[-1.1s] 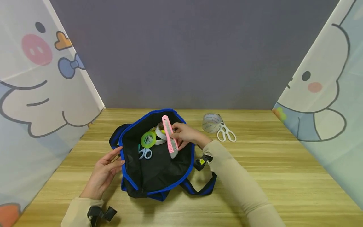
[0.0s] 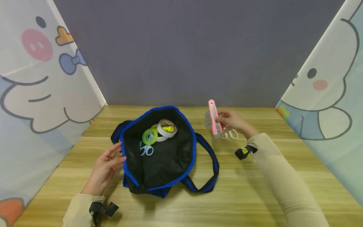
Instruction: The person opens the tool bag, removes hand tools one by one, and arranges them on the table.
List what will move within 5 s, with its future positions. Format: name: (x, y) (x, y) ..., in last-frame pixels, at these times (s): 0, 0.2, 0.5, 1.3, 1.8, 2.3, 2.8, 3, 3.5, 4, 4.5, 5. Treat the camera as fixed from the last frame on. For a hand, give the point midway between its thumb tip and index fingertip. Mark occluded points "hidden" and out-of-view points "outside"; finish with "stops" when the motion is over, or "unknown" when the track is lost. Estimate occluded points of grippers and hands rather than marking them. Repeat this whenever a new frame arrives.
pink utility knife: (214, 119) (224, 117) (234, 118) (242, 128) (240, 129) stops
right hand: (216, 117) (226, 116) (237, 116) (245, 127) (243, 128) (243, 127) (246, 123) (243, 116) (222, 105) (189, 107) (151, 124) (138, 143)

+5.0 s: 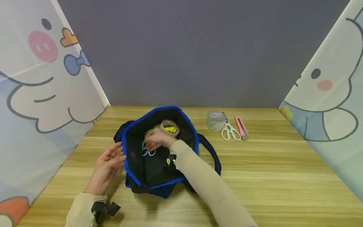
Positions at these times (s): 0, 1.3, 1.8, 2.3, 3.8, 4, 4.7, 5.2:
teal utility knife: (143, 146) (143, 151) (145, 155) (153, 151) (164, 142) (170, 137) (205, 129) (233, 125)
right hand: (141, 143) (140, 149) (140, 146) (148, 139) (161, 130) (167, 126) (203, 116) (233, 112)

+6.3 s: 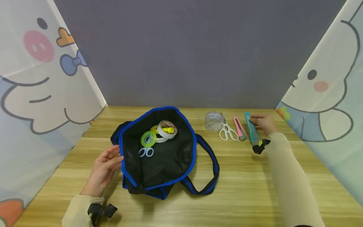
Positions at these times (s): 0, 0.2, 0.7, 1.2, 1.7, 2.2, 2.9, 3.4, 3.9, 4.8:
right hand: (254, 118) (255, 118) (253, 122) (251, 124) (252, 115) (233, 102) (189, 101) (164, 114) (154, 134) (150, 141)

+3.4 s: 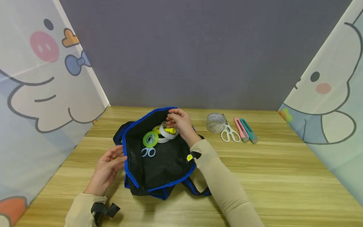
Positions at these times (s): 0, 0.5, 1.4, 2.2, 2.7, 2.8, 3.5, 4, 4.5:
green tape roll: (150, 139) (150, 139) (149, 139) (151, 138) (157, 133) (160, 133) (178, 128) (196, 126) (215, 125)
right hand: (166, 114) (156, 134) (152, 141) (154, 137) (161, 132) (163, 132) (184, 127) (203, 126) (224, 125)

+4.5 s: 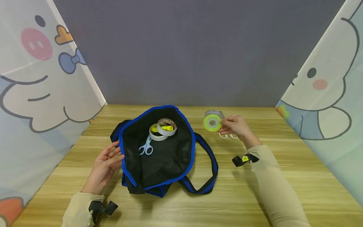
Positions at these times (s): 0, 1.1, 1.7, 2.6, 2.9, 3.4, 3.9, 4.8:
green tape roll: (213, 122) (251, 119) (258, 127) stops
right hand: (222, 123) (262, 121) (268, 131) (268, 130) (261, 123) (236, 114) (208, 112) (163, 124)

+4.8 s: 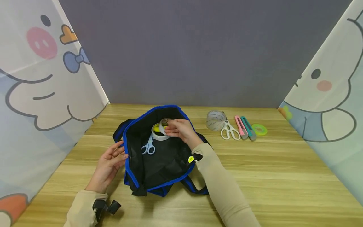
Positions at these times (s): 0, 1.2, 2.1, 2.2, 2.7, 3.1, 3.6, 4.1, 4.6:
white tape roll with printed core: (167, 126) (170, 128) (170, 126) (170, 126) (165, 128) (164, 129) (166, 130) (172, 130) (184, 127)
right hand: (166, 123) (172, 138) (174, 133) (174, 132) (170, 134) (169, 135) (172, 134) (180, 133) (193, 130)

